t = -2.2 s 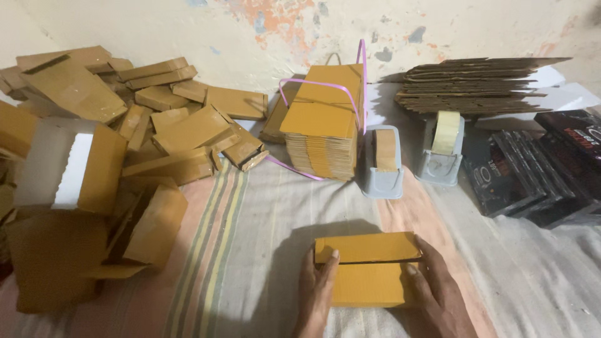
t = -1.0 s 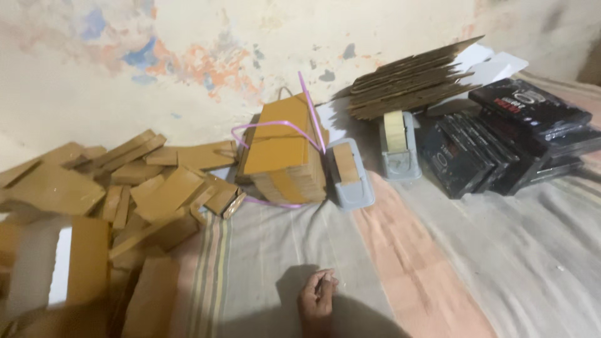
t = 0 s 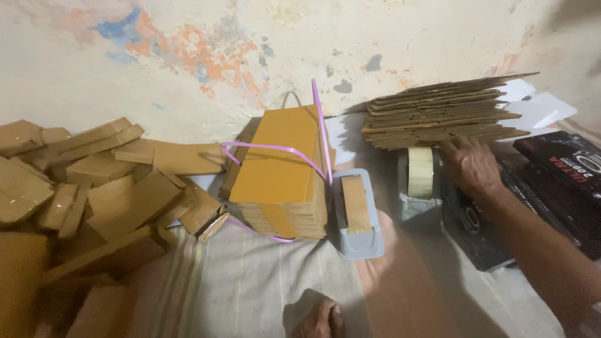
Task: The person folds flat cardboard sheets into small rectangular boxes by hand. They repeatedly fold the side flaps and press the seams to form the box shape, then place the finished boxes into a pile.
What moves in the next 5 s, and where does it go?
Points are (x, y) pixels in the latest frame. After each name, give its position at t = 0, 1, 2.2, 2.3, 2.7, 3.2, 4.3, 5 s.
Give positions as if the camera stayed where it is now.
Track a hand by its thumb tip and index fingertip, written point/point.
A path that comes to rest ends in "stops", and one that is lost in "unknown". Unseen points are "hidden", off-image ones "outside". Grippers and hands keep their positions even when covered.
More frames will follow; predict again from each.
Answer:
yellow-brown cardboard box: hidden (431, 135) (375, 337) outside outside outside outside outside
left hand: (339, 304)/(337, 296) (338, 302)/(335, 299) (279, 316)/(281, 302) (269, 331)/(281, 309) outside outside/(311, 332) outside/(255, 328) outside
right hand: (441, 153)/(438, 142) (461, 147)/(430, 120) (462, 310)/(458, 295) (481, 314)/(453, 317) outside/(422, 330) outside/(430, 329) outside/(400, 304) outside/(348, 336)

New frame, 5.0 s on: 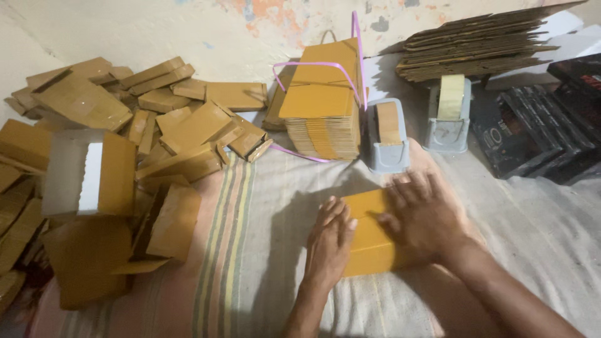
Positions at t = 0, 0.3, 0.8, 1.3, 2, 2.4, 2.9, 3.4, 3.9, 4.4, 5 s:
yellow-brown cardboard box: (376, 233) (393, 223) (378, 228) (386, 228) (389, 229) (387, 230) (379, 228) (378, 228) (381, 231) (380, 230) (381, 236)
left hand: (351, 220)/(343, 200) (309, 220)/(312, 198) (354, 211)/(340, 192) (371, 198)/(356, 178) (374, 200)/(358, 180) (375, 205)/(360, 184) (348, 195)/(340, 197) (353, 192)/(345, 195) (358, 198)/(350, 196) (359, 194)/(354, 198) (364, 199)/(359, 194)
right hand: (384, 224)/(382, 205) (321, 239)/(317, 208) (387, 205)/(403, 175) (392, 204)/(401, 177) (397, 206)/(403, 178) (390, 205)/(397, 177) (396, 193)/(403, 189) (389, 188)/(398, 189) (382, 195)/(390, 191) (378, 194)/(390, 192) (368, 202)/(377, 196)

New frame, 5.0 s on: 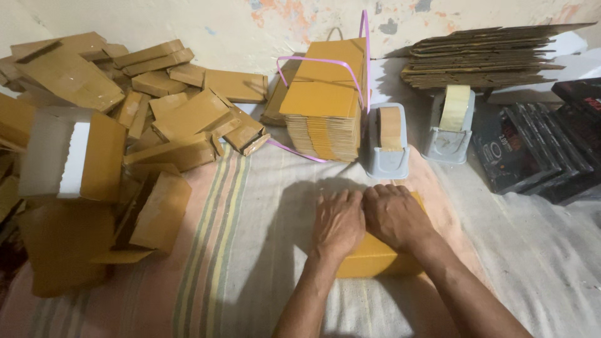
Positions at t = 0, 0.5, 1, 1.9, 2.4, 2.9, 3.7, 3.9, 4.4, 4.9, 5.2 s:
yellow-brown cardboard box: (374, 244) (374, 244) (371, 244) (371, 232) (372, 231) (373, 230) (375, 234) (374, 234) (369, 230) stops
left hand: (360, 205)/(354, 199) (359, 205)/(353, 205) (360, 214)/(355, 191) (355, 265)/(340, 222) (354, 259)/(342, 223) (358, 254)/(345, 220) (356, 198)/(347, 196) (350, 201)/(336, 200) (325, 196)/(317, 195) (331, 193)/(333, 189) (306, 240)/(344, 230)
right hand: (364, 208)/(373, 202) (367, 204)/(378, 201) (365, 213)/(370, 179) (397, 259)/(396, 203) (421, 245)/(406, 204) (405, 250)/(401, 208) (375, 212)/(368, 192) (380, 201)/(383, 192) (394, 222)/(413, 190) (393, 232)/(411, 200) (392, 243)/(403, 206)

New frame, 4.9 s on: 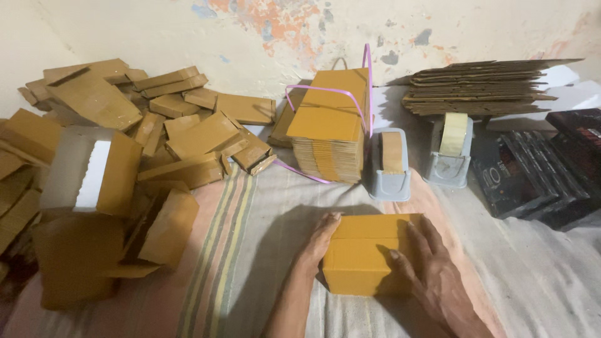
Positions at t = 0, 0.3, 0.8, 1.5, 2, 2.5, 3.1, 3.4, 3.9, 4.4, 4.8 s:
left hand: (336, 215)/(337, 211) (310, 260)/(348, 251) (298, 241)/(328, 225) (375, 284)/(361, 237) (378, 282)/(359, 243) (375, 264)/(352, 235) (373, 229)/(353, 210) (362, 215)/(351, 214) (364, 221)/(347, 207) (355, 218)/(347, 219) (356, 221)/(346, 219)
right hand: (396, 255)/(413, 223) (396, 266)/(406, 229) (393, 291)/(398, 247) (401, 287)/(410, 233) (346, 228)/(350, 209) (405, 231)/(408, 214) (380, 230)/(395, 218) (384, 228)/(396, 219) (393, 223)/(402, 218) (395, 223)/(402, 218) (389, 224)/(401, 217)

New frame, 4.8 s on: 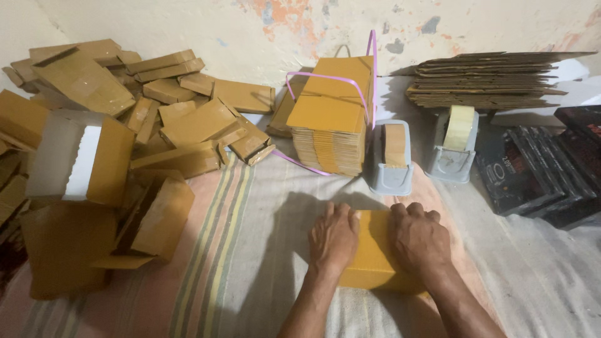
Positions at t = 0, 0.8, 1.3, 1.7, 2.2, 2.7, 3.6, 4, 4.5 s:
left hand: (357, 215)/(346, 213) (352, 216)/(344, 216) (352, 216)/(343, 211) (378, 250)/(351, 215) (411, 288)/(375, 229) (408, 286)/(388, 244) (383, 285)/(348, 231) (364, 231)/(339, 207) (368, 233)/(340, 207)

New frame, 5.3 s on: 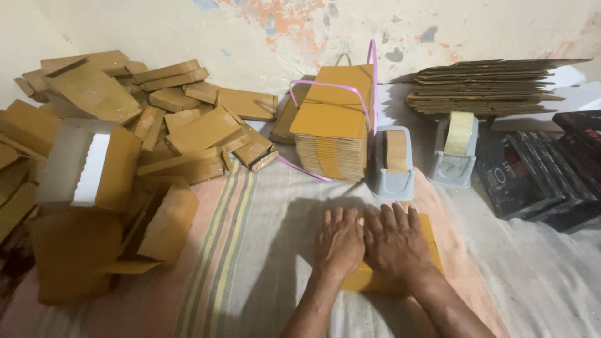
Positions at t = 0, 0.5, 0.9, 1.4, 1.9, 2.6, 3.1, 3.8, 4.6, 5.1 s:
left hand: (361, 222)/(354, 213) (367, 220)/(353, 216) (370, 225)/(362, 227) (370, 221)/(362, 224) (366, 223)/(360, 224) (368, 221)/(361, 227) (376, 227)/(361, 223) (370, 226)/(366, 219) (361, 226)/(352, 212) (380, 237)/(377, 216)
right hand: (366, 238)/(369, 208) (383, 228)/(398, 223) (385, 227)/(399, 225) (390, 226)/(401, 224) (388, 226)/(403, 224) (386, 230)/(400, 227) (385, 232)/(400, 228) (381, 234)/(382, 214) (368, 234)/(371, 215) (391, 229)/(403, 221)

